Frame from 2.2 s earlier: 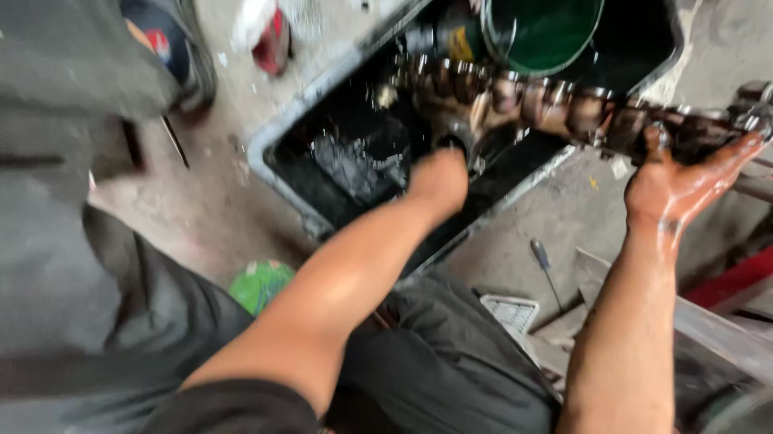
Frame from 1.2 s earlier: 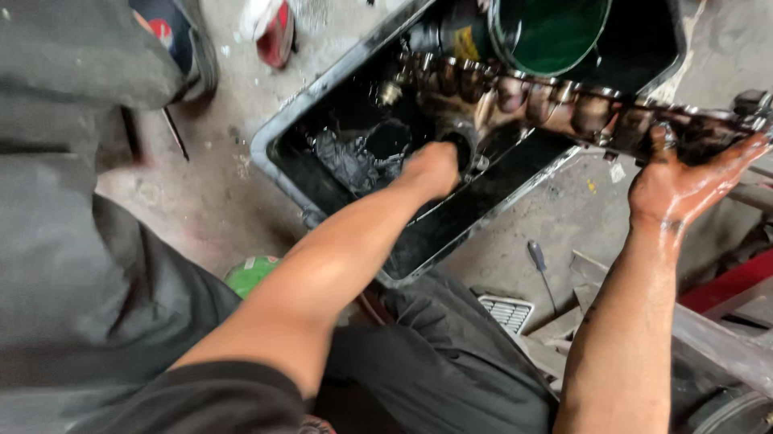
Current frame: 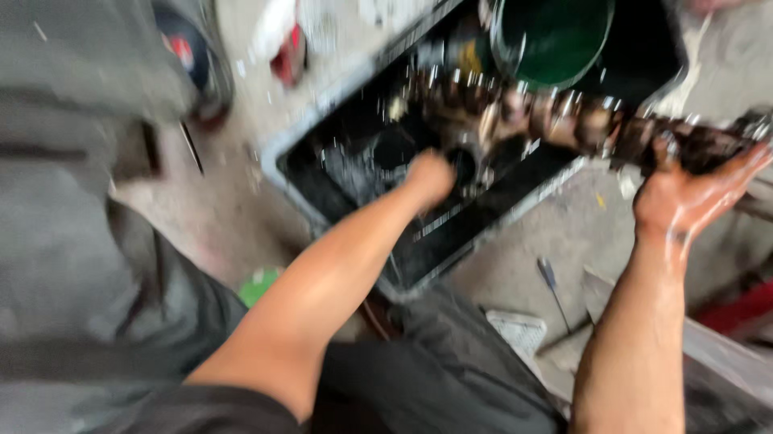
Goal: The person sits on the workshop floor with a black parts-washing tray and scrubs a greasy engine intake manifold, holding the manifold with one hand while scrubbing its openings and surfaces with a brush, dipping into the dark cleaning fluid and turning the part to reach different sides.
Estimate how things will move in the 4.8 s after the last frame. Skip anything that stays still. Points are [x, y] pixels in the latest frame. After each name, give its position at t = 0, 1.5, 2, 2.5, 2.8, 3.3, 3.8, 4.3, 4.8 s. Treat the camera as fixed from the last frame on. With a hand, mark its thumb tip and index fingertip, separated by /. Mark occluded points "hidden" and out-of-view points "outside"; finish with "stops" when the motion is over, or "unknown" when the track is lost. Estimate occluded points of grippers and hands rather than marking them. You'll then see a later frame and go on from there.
greasy metal intake manifold: [565, 123] [559, 101] [556, 100] [545, 92] stops
small thin scrubbing brush: hidden hidden hidden [411, 142] [401, 130] [400, 130] [400, 135] [401, 136] [395, 135]
left hand: [447, 182]/[442, 184] [455, 171]/[453, 164] [447, 196]/[447, 191] [394, 172]/[393, 176] [389, 148]/[383, 154] [390, 152]/[384, 158] [389, 157]/[382, 134] [388, 159]/[382, 142] [382, 151]/[374, 141]
right hand: [660, 157]/[764, 142] [644, 123]/[748, 106] [638, 130]/[732, 116] [466, 192]/[470, 169] [404, 141]/[427, 134] [441, 168]/[447, 143] [413, 152]/[436, 136] [420, 131]/[447, 122] [454, 92]/[450, 83]

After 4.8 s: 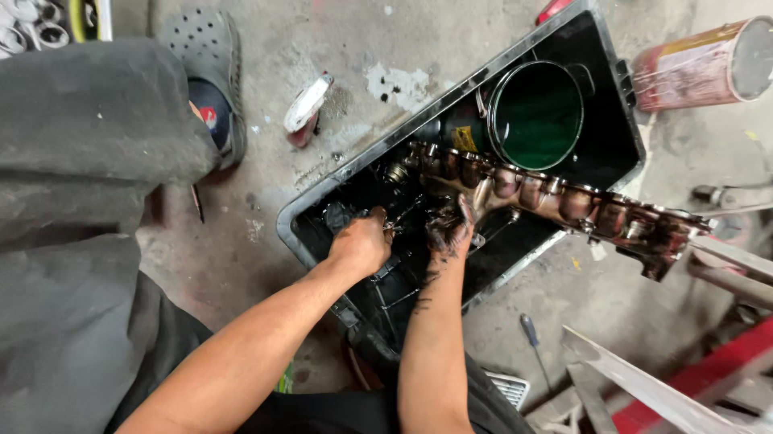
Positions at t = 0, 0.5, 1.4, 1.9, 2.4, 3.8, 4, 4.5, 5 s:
small thin scrubbing brush: [401, 217] [393, 214] hidden hidden [442, 246] hidden [408, 223] [407, 221] [416, 229]
left hand: [388, 231]/[380, 220] [381, 228]/[370, 214] [433, 254]/[438, 246] [467, 246]/[461, 247] [445, 251]/[446, 243] [432, 249]/[435, 248] [396, 255]/[390, 241] [397, 236]/[389, 231] [393, 249]/[395, 241]
right hand: [461, 184]/[456, 175] [455, 179]/[455, 171] [461, 283]/[472, 268] [479, 233]/[484, 239] [476, 251]/[482, 242] [471, 249]/[485, 236] [434, 267]/[438, 252] [441, 242]/[446, 236] [451, 236]/[455, 233]

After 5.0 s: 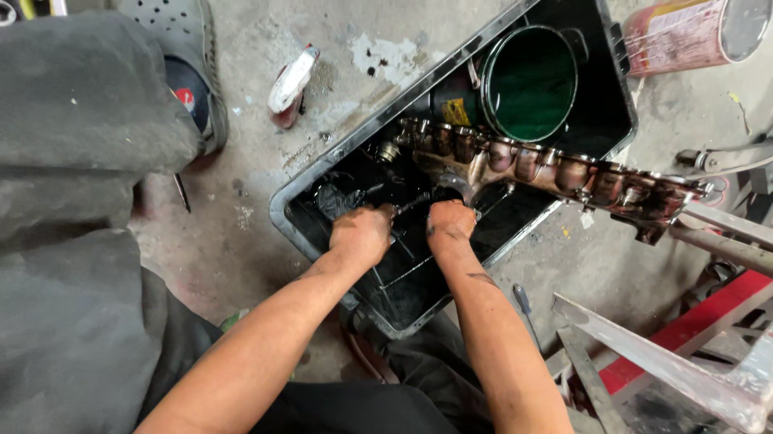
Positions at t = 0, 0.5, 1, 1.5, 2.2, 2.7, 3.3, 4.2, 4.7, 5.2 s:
greasy metal intake manifold: [543, 169] [545, 179] [543, 184] [541, 180] [539, 177] [522, 169] stops
small thin scrubbing brush: [406, 206] [413, 211] [421, 216] [428, 220] hidden hidden [348, 207] [359, 192] hidden hidden
left hand: [383, 228]/[385, 220] [424, 201]/[418, 199] [424, 209]/[434, 201] [414, 221]/[414, 218] [432, 217]/[436, 216] [352, 222]/[339, 226] [318, 223]/[312, 220] [336, 212]/[335, 203] [362, 249]/[371, 232] [411, 235]/[408, 231]
right hand: [441, 212]/[445, 209] [466, 234]/[478, 225] [463, 235]/[475, 227] [460, 231]/[472, 223] [457, 225]/[469, 218] [459, 222]/[458, 212] [484, 267]/[492, 265] [417, 227]/[426, 222] [428, 172]/[409, 187] [446, 223]/[463, 216]

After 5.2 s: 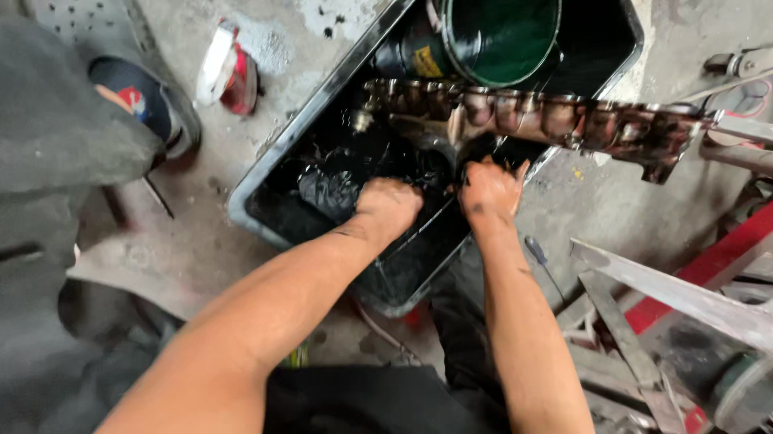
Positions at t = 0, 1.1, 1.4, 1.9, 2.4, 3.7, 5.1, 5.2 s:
greasy metal intake manifold: [531, 119] [532, 118] [527, 113] [513, 110] stops
small thin scrubbing brush: hidden [435, 202] [433, 197] [390, 174] [386, 183] hidden hidden hidden
left hand: [415, 206]/[413, 202] [432, 197]/[437, 188] [430, 204]/[429, 199] [370, 203]/[370, 203] [363, 210]/[370, 194] [390, 180]/[387, 172] [442, 205]/[438, 210] [435, 212]/[436, 214]
right hand: [452, 186]/[470, 176] [454, 193]/[467, 179] [455, 190]/[469, 176] [423, 172]/[428, 165] [424, 163]/[424, 160] [435, 162]/[438, 154] [479, 181]/[489, 179] [476, 180]/[486, 177]

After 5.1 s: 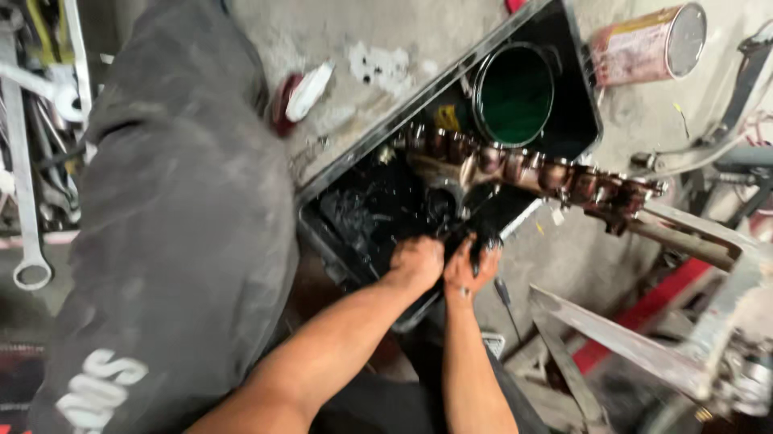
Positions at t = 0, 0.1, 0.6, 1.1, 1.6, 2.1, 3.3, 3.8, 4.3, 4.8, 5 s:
red spray bottle with white trigger: [300, 99] [300, 99] [300, 99] [300, 99] [300, 99] [300, 99] [296, 97] [460, 190] [376, 204] [387, 197] [390, 195]
left hand: [435, 243]/[430, 248] [429, 249]/[428, 252] [425, 233]/[426, 230] [397, 238]/[393, 228] [424, 232]/[422, 235] [438, 231]/[435, 237] [305, 114]/[279, 73] [443, 217]/[471, 166] [423, 230]/[412, 207] [417, 221]/[406, 195] [420, 220]/[415, 193]
right hand: [474, 226]/[481, 226] [474, 225]/[481, 224] [469, 224]/[476, 223] [484, 210]/[492, 210] [463, 222]/[467, 219] [459, 213]/[467, 214] [417, 216]/[417, 185] [397, 250]/[401, 237] [389, 244]/[401, 226] [384, 235]/[401, 212] [396, 216]/[407, 181]

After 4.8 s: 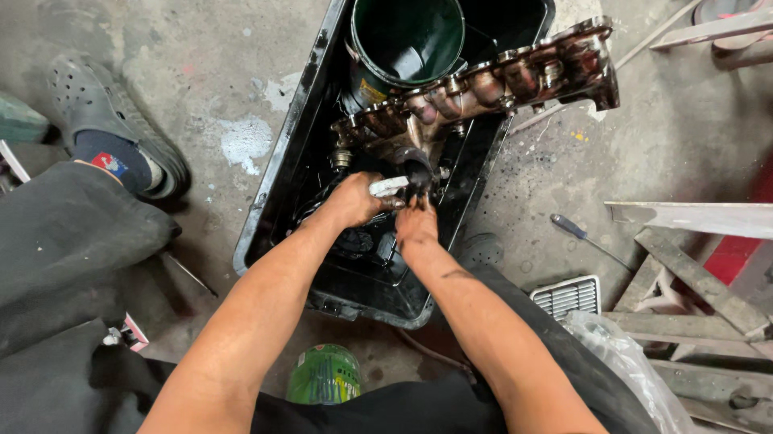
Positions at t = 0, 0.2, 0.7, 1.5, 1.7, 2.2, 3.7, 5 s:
red spray bottle with white trigger: [356, 198] [355, 196] [331, 213] [336, 215] [333, 214] [338, 216] [223, 132] [224, 136]
left hand: [402, 204]/[385, 185] [400, 202]/[388, 178] [390, 214]/[379, 195] [394, 215]/[384, 192] [398, 224]/[384, 197] [402, 221]/[391, 199] [240, 130]/[203, 97] [396, 221]/[393, 209]
right hand: [396, 229]/[405, 200] [394, 207]/[390, 169] [417, 228]/[413, 197] [405, 228]/[400, 207] [380, 207]/[381, 191] [402, 229]/[399, 217] [413, 193]/[414, 182] [458, 186]/[467, 169]

